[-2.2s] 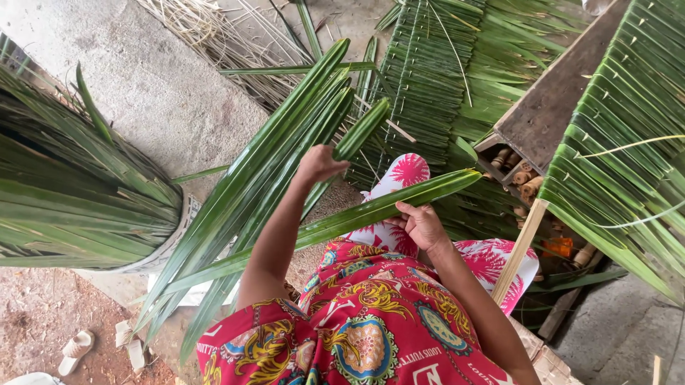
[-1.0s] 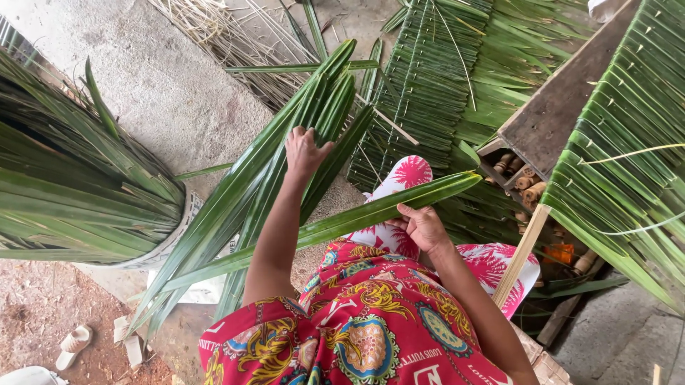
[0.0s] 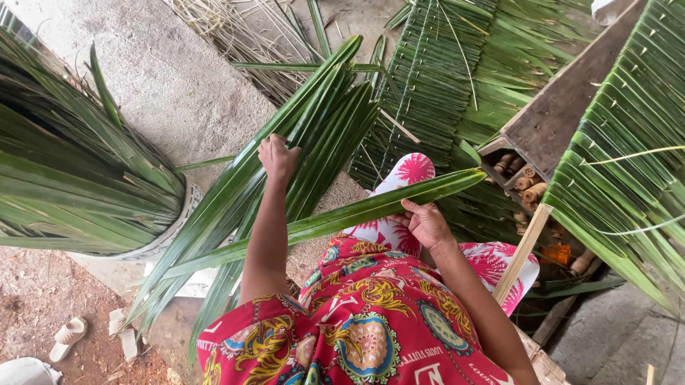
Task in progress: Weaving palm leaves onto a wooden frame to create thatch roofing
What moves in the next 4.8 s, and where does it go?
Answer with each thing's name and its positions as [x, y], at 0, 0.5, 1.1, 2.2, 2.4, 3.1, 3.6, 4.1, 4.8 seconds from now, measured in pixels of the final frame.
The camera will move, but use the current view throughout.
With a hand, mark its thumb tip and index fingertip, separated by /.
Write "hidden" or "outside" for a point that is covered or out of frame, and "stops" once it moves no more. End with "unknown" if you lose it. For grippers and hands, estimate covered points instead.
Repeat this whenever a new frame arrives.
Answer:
long green palm leaf: [337, 220] [319, 217] [306, 217] [330, 218] [325, 216] [325, 207] [346, 193] [341, 199] [315, 194]
light green palm leaf: hidden hidden hidden [96, 76] [188, 102] [425, 169] [422, 160] [374, 174] [294, 147]
left hand: [300, 149]/[284, 141] [285, 143]/[276, 137] [161, 199]/[146, 192] [191, 53]/[209, 58] [442, 5]/outside [522, 163]/[529, 115] [261, 191]/[271, 174] [273, 199]/[275, 202] [273, 180]/[273, 176]
right hand: [400, 199]/[400, 195] [382, 193]/[378, 189] [380, 191]/[377, 190] [380, 198]/[371, 186] [379, 189]/[373, 180] [402, 175]/[401, 154] [408, 164]/[406, 145] [409, 158]/[403, 146] [389, 161]/[396, 162]

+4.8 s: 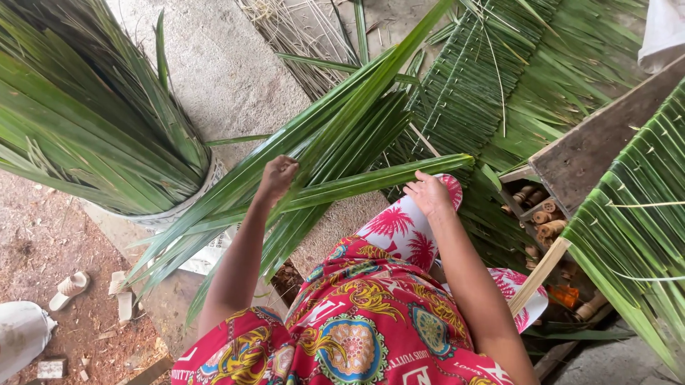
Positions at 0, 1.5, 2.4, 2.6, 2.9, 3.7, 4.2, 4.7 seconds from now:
long green palm leaf: [337, 189] [532, 208] [534, 219] [529, 218] [525, 214] [533, 206] [544, 230] [506, 191]
long green palm leaf: hidden hidden [281, 156] [281, 156] [281, 156] [345, 86] [477, 201] [500, 221]
light green palm leaf: [326, 139] [317, 190] [328, 178] stops
left hand: [300, 168]/[301, 163] [355, 173]/[355, 150] [325, 122]/[311, 106] [320, 121]/[311, 104] [327, 113]/[316, 93] [378, 87]/[375, 73] [487, 209]/[496, 182] [504, 230]/[521, 202]
right hand: [417, 170]/[422, 173] [509, 183]/[523, 168] [509, 196]/[513, 188] [506, 197]/[508, 189] [498, 192]/[500, 184] [530, 193]/[533, 192] [553, 233]/[556, 224] [567, 252]/[557, 231]

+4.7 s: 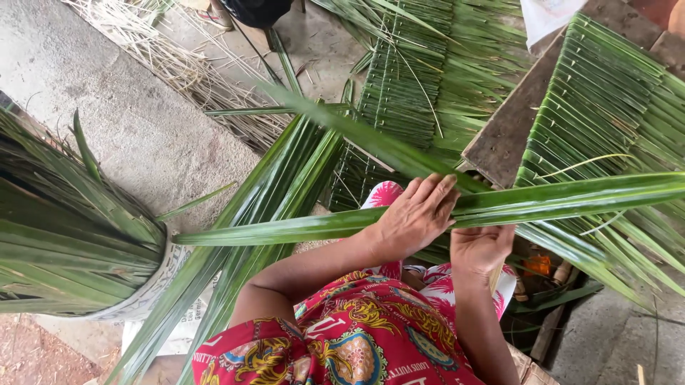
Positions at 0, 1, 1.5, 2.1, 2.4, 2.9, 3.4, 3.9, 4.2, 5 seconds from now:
long green palm leaf: [449, 180] [373, 199] [382, 189] [392, 203] [389, 204] [385, 204] [418, 203] [562, 224] [502, 241] [468, 198]
long green palm leaf: [444, 212] [389, 226] [396, 212] [403, 215] [399, 216] [395, 215] [426, 216] [552, 236] [501, 248] [475, 203]
left hand: [452, 218]/[456, 190] [413, 207]/[415, 183] [397, 190]/[407, 166] [401, 205]/[410, 182] [401, 206]/[408, 184] [402, 208]/[409, 187] [438, 209]/[449, 182] [518, 273]/[545, 249] [487, 246]/[500, 235] [491, 218]/[501, 199]
right hand: [516, 219]/[503, 202] [436, 215]/[428, 213] [410, 208]/[414, 195] [402, 208]/[409, 205] [399, 210]/[404, 207] [408, 205]/[408, 207] [460, 207]/[467, 200] [669, 349]/[656, 341] [549, 283]/[543, 288] [526, 225]/[519, 243]

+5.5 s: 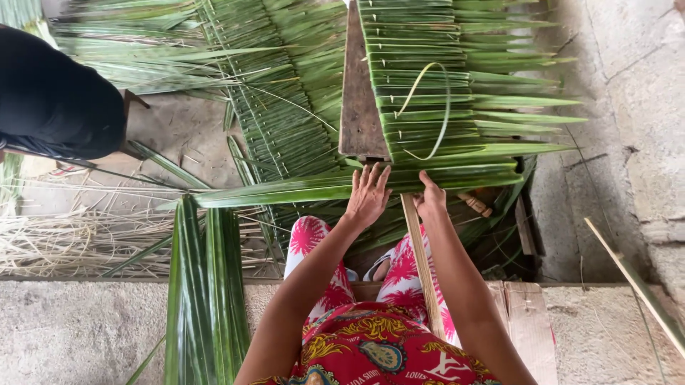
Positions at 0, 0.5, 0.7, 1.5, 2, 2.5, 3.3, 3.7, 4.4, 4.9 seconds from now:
long green palm leaf: [375, 182] [378, 184] [380, 182] [376, 182] [376, 181] [372, 184] [433, 179] [443, 173] [444, 175] [442, 179]
long green palm leaf: [375, 187] [378, 189] [380, 188] [376, 187] [376, 186] [372, 189] [433, 184] [442, 179] [444, 181] [442, 185]
left hand: [391, 190]/[388, 167] [390, 189]/[392, 169] [397, 188]/[400, 169] [399, 183]/[402, 170] [382, 179]/[381, 178] [389, 175]/[386, 181] [407, 172]/[398, 179] [407, 168]/[398, 173] [408, 170]/[399, 176] [410, 167]/[400, 163]
right hand: [420, 171]/[428, 184] [409, 169]/[416, 183] [407, 167]/[413, 181] [420, 166]/[424, 175] [421, 162]/[426, 176] [419, 166]/[422, 180] [418, 169]/[418, 182] [448, 171]/[439, 192] [457, 163]/[457, 175] [458, 171]/[460, 182]

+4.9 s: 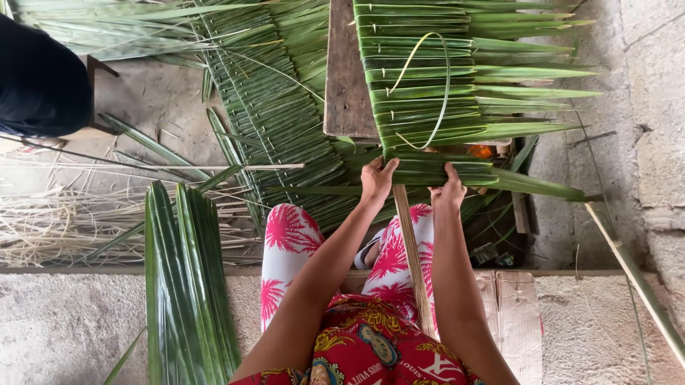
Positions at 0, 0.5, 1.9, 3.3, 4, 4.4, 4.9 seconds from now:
left hand: [400, 160]/[390, 155] [388, 147]/[383, 149] [365, 164]/[391, 174] [376, 183]/[394, 197] stops
right hand: [451, 162]/[453, 172] [449, 176]/[453, 191] [454, 178]/[456, 191] [444, 170]/[444, 180] [459, 154]/[468, 171] [444, 165]/[443, 174] [451, 159]/[456, 177]

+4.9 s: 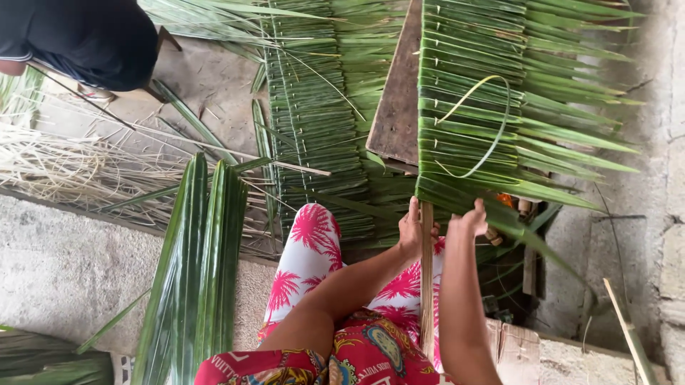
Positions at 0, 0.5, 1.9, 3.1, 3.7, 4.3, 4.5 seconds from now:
thin pale stitching strip: [502, 77] [502, 77] [502, 77] [502, 77] [493, 74] [495, 92] [482, 104]
left hand: [413, 196]/[424, 212] [413, 195]/[430, 214] [415, 191]/[434, 218] [422, 167]/[415, 180] [430, 121]/[433, 115] [437, 146]/[433, 144] [437, 159]/[431, 158]
right hand: [484, 193]/[484, 212] [483, 188]/[486, 208] [478, 190]/[478, 204] [448, 178]/[441, 187] [443, 175]/[442, 186] [447, 171]/[446, 186] [447, 172]/[447, 185]

